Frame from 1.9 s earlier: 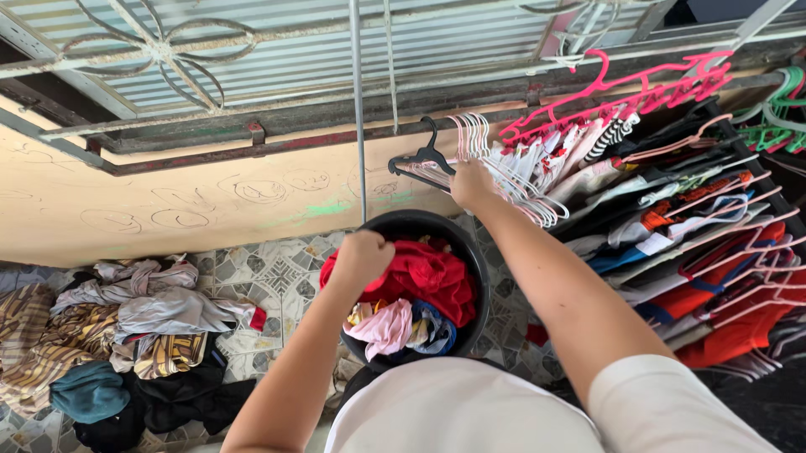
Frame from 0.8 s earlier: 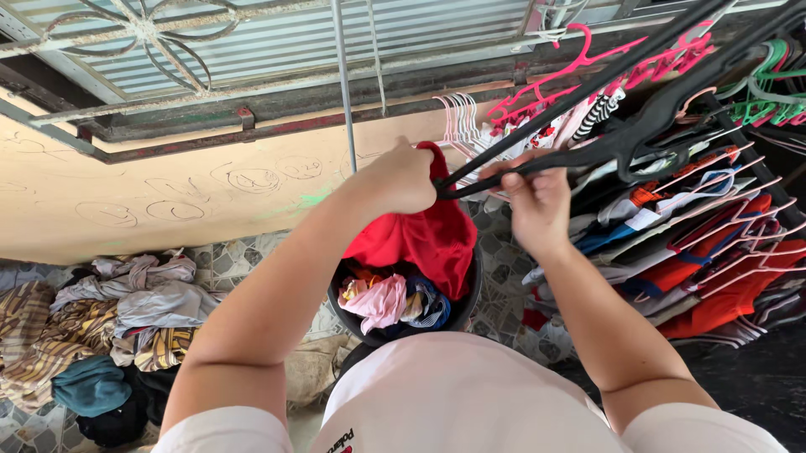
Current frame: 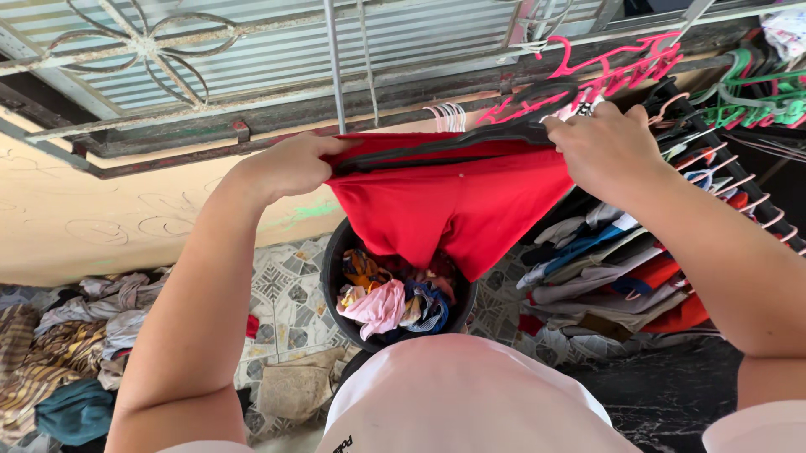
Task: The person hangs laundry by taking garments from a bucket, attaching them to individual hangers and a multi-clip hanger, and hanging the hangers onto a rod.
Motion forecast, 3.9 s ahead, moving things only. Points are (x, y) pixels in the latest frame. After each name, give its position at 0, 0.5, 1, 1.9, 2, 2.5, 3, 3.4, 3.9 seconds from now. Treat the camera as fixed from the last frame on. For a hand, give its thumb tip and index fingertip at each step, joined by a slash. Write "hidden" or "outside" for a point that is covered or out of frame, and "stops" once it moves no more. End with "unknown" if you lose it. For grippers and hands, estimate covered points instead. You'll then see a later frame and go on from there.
red shorts: (447, 199) (501, 182) (655, 255) (712, 344) (719, 337) (676, 350) stops
black plastic hanger: (491, 132) (550, 97) (712, 195) (790, 326) (777, 320) hidden hidden hidden hidden
black plastic bucket: (398, 277) (398, 277) (398, 277) (398, 277) (398, 277) (398, 277) (398, 277) (398, 277) (395, 293)
tan brown garment: hidden hidden hidden hidden hidden hidden hidden (398, 260) (388, 307)
left hand: (318, 175)/(360, 151) (388, 111)/(409, 98) (599, 160)/(617, 125) (648, 316)/(654, 305) (639, 311)/(643, 299) (531, 271)/(536, 258) (384, 311)/(363, 278) (381, 284)/(361, 289) (390, 312)/(398, 301)
right hand: (574, 151)/(554, 124) (630, 165)/(634, 130) (725, 268)/(730, 257) (744, 341)/(760, 345) (734, 341)/(749, 342) (703, 324)/(707, 331) (414, 244)/(407, 229) (397, 300)/(396, 285) (403, 285)/(405, 294)

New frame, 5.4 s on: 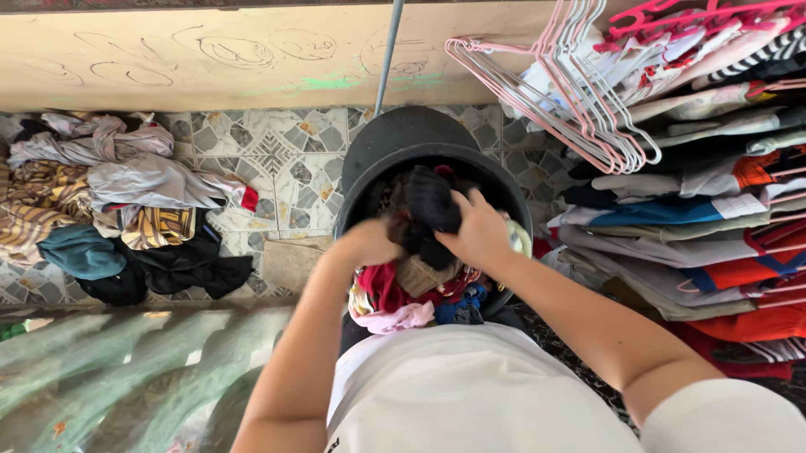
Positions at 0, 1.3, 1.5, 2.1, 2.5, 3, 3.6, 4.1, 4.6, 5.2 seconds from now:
blue shorts: hidden hidden hidden (449, 167) (449, 167) (442, 186) (502, 245) (741, 318) (708, 284) (775, 324)
black plastic bucket: (435, 233) (426, 245) (432, 235) (434, 215) (412, 192) (414, 211) stops
black knit garment: (431, 201) (387, 194) stops
pale green garment: (516, 237) (429, 203) (444, 216) (450, 226) (440, 209) (472, 216) stops
left hand: (398, 254)/(397, 224) (356, 210)/(330, 179) (349, 222)/(336, 185) (361, 201)/(348, 153) (330, 171)/(315, 154) (361, 157)/(339, 129) (437, 112)/(472, 122) (621, 224)/(593, 143) (625, 119)/(619, 104) (574, 205)/(565, 197)
right hand: (438, 233)/(449, 195) (409, 209)/(414, 193) (427, 217)/(432, 199) (437, 218)/(441, 189) (441, 192)/(430, 168) (439, 152)/(437, 153) (596, 96)/(514, 119) (717, 188)/(683, 187) (760, 258)/(774, 241) outside

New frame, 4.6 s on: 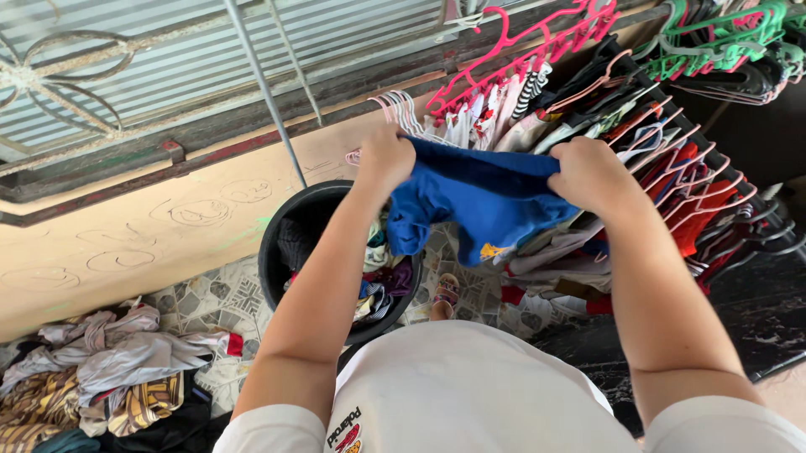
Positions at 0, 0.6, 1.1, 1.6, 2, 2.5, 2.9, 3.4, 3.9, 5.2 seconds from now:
blue shorts: (479, 195) (501, 192) (472, 172) (506, 191) (516, 214) (545, 162) (510, 209) (431, 203) (452, 217) (459, 174)
pale pink wire hanger: hidden hidden hidden hidden hidden hidden hidden (400, 144) (399, 146) (614, 121)
left hand: (407, 135)/(403, 130) (444, 207)/(443, 207) (487, 149)/(519, 162) (469, 183)/(458, 167) (440, 268)/(413, 241) (471, 176)/(459, 157) (446, 186)/(442, 187) (464, 228)/(467, 222) (446, 233)/(451, 227) (450, 138)/(447, 139)
right hand: (555, 182)/(558, 168) (576, 160)/(520, 90) (494, 223)/(518, 184) (563, 249)/(561, 221) (605, 267)/(612, 243) (607, 201)/(599, 184) (552, 234)/(558, 233) (431, 170)/(440, 168) (423, 158)/(423, 153) (608, 103)/(598, 108)

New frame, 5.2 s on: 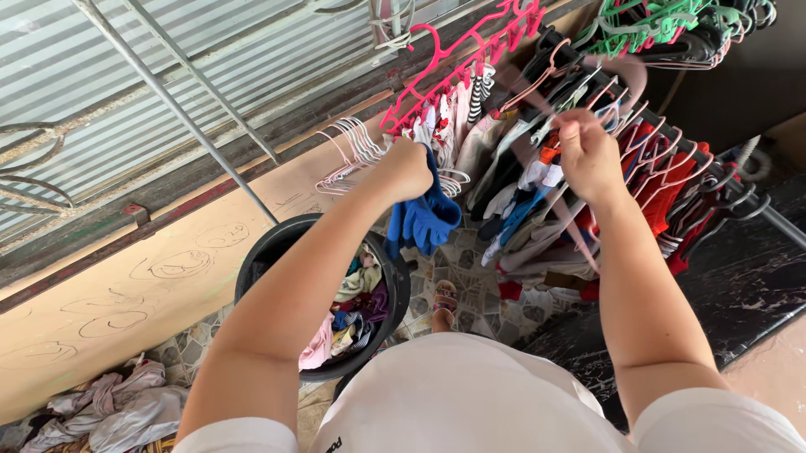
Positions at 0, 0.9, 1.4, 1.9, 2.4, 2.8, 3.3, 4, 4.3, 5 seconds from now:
blue shorts: (424, 214) (458, 214) (474, 211) (519, 209) (687, 341) (656, 329) (626, 288) (693, 302) (693, 302) hidden
pale pink wire hanger: (573, 138) (516, 153) (501, 140) (566, 151) outside (760, 250) (708, 223) (702, 254) hidden hidden
black knit garment: (281, 288) (281, 288) (281, 288) (281, 288) (281, 288) (281, 288) (281, 288) (281, 288) (281, 288) (285, 320)
pale green garment: (359, 279) (359, 279) (359, 279) (359, 279) (359, 279) (359, 279) (359, 279) (359, 279) (345, 282) (331, 345)
left hand: (418, 169)/(417, 170) (345, 153)/(363, 151) (392, 170)/(395, 158) (439, 164)/(435, 152) (585, 212)/(603, 183) (610, 240)/(623, 225) (557, 234)/(566, 222) (315, 247)/(317, 238) (252, 323)/(244, 310) (331, 324)/(308, 284)
right hand: (565, 120)/(558, 122) (510, 135)/(517, 165) (482, 137)/(486, 140) (578, 223)/(579, 207) (761, 328)/(764, 311) (720, 290)/(728, 292) (661, 269)/(675, 262) (419, 259)/(410, 244) (330, 281)/(318, 238) (354, 349)/(336, 322)

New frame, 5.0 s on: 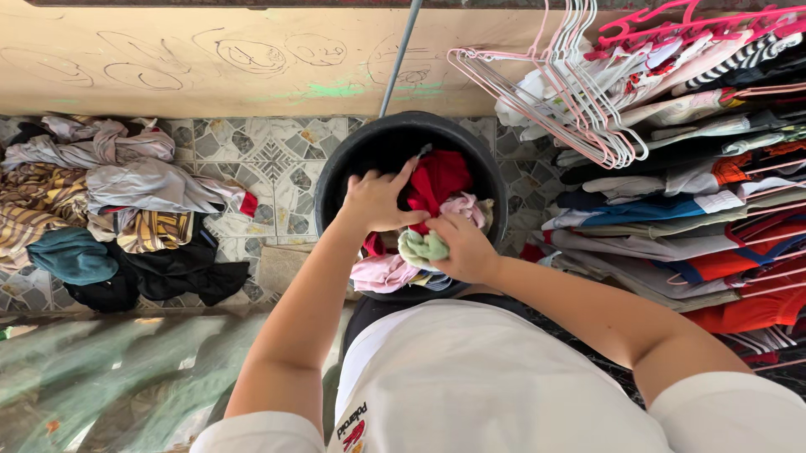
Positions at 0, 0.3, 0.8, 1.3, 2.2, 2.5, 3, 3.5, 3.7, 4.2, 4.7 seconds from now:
black plastic bucket: (411, 205) (411, 205) (410, 216) (417, 220) (433, 222) (430, 211) (430, 207) (426, 205) (434, 204) stops
black knit garment: (371, 189) (362, 212) (344, 227) (354, 216) (372, 206) (372, 206) hidden hidden hidden hidden hidden
pale green garment: (423, 247) (450, 243) (450, 243) (450, 243) (450, 243) (450, 243) (450, 243) (450, 243) (450, 243) (450, 243) hidden
small bright red garment: (437, 180) (437, 180) (417, 217) (425, 223) (446, 213) (443, 230) (500, 208) (470, 194) (470, 194) (465, 232) hidden
maroon striped garment: hidden hidden hidden hidden hidden (429, 133) (420, 189) (403, 230) (412, 243) (412, 243) hidden
dark gray garment: hidden hidden hidden hidden hidden hidden hidden hidden hidden (431, 183) (443, 215)
left hand: (422, 221)/(412, 163) (406, 235)/(399, 225) (408, 233)/(393, 231) (416, 224)/(403, 219) (372, 227)/(321, 209) (365, 234)/(332, 224) (366, 246)/(328, 229) (367, 224)/(313, 206) (389, 188)/(393, 171) (411, 197)/(407, 186) (411, 285)/(412, 272)
right hand: (432, 258)/(429, 222) (429, 247)/(427, 206) (426, 218)/(433, 211) (427, 175)/(437, 182) (440, 200)/(447, 194) (433, 180)/(436, 155) (439, 253)/(428, 219) (413, 243)/(395, 230) (431, 269)/(415, 247) (451, 216)/(461, 211) (441, 278)/(444, 261)

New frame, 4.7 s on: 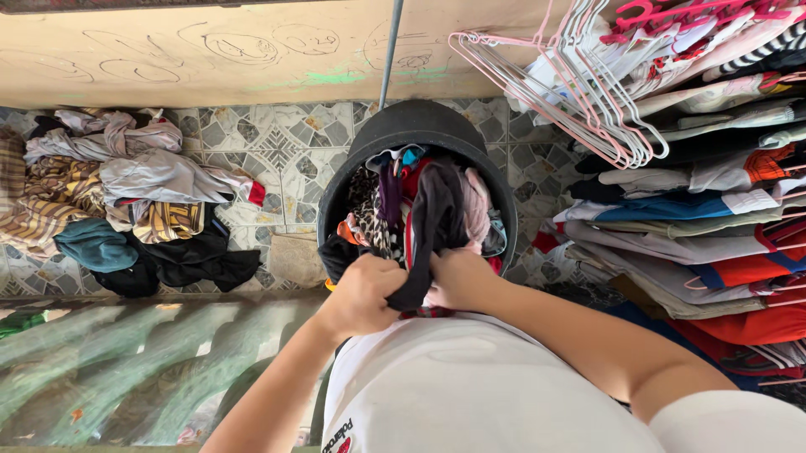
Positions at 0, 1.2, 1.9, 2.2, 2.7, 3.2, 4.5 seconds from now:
small bright red garment: hidden (426, 226) (400, 245) (400, 245) (398, 255) (397, 224) (404, 265)
cream garment: hidden hidden hidden hidden (486, 205) (500, 199) (448, 184)
left hand: (394, 303)/(394, 291) (417, 210)/(413, 171) (371, 246)/(372, 201) (376, 263)/(401, 225) (377, 270)/(373, 247) (393, 222)/(386, 207) (380, 217)/(382, 194)
right hand: (431, 288)/(435, 270) (449, 271)/(448, 227) (445, 206)/(444, 166) (430, 230)/(431, 180) (501, 214)/(494, 198) (557, 197)/(531, 185) (438, 218)/(449, 208)

